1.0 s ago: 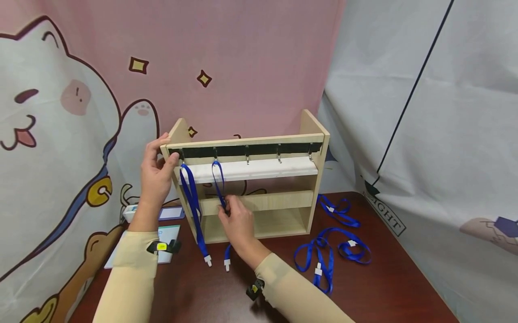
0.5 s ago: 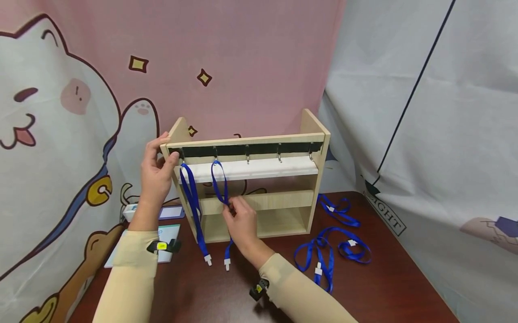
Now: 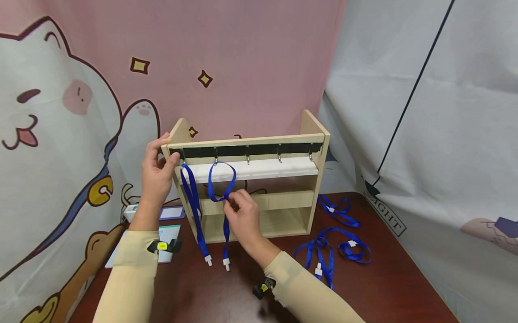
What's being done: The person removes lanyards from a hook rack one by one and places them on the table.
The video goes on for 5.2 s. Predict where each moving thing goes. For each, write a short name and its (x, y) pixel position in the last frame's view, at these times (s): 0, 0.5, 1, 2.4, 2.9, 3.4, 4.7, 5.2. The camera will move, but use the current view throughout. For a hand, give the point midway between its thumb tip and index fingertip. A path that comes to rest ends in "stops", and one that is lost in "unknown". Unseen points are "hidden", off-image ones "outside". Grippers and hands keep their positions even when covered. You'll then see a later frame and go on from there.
blue lanyard with white clip: (226, 201) (225, 193) (219, 195) (261, 216) (267, 219) (276, 220) (267, 255) (271, 264)
right hand: (230, 202) (230, 189) (226, 176) (260, 186) (271, 198) (279, 200) (261, 233) (272, 246)

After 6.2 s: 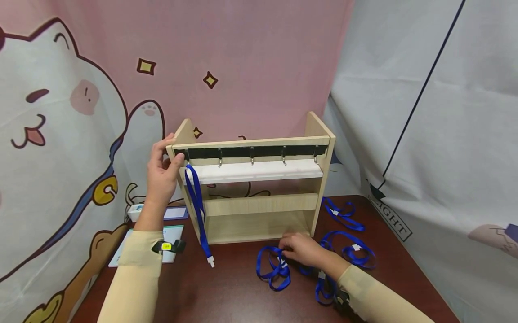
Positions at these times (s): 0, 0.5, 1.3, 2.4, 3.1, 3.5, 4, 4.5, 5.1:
blue lanyard with white clip: (274, 268) (274, 268) (279, 259) stops
blue lanyard with white clip: (198, 213) (198, 213) (198, 213) (198, 213) (195, 212) (193, 212) (193, 212) (189, 201) (181, 198)
right hand: (287, 254) (286, 251) (270, 237) (204, 207) (196, 205) (194, 205) (193, 206) (188, 199) (179, 188)

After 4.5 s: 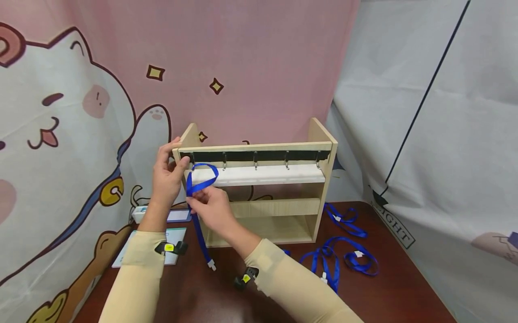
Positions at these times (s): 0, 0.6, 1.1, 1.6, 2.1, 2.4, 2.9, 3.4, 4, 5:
blue lanyard with white clip: (193, 203) (186, 199) (184, 202) (190, 212) (211, 213) (221, 213) (222, 227) (222, 250) (224, 266) (227, 273)
right hand: (193, 201) (185, 190) (182, 190) (192, 210) (215, 210) (225, 210) (227, 224) (227, 245) (240, 263) (247, 275)

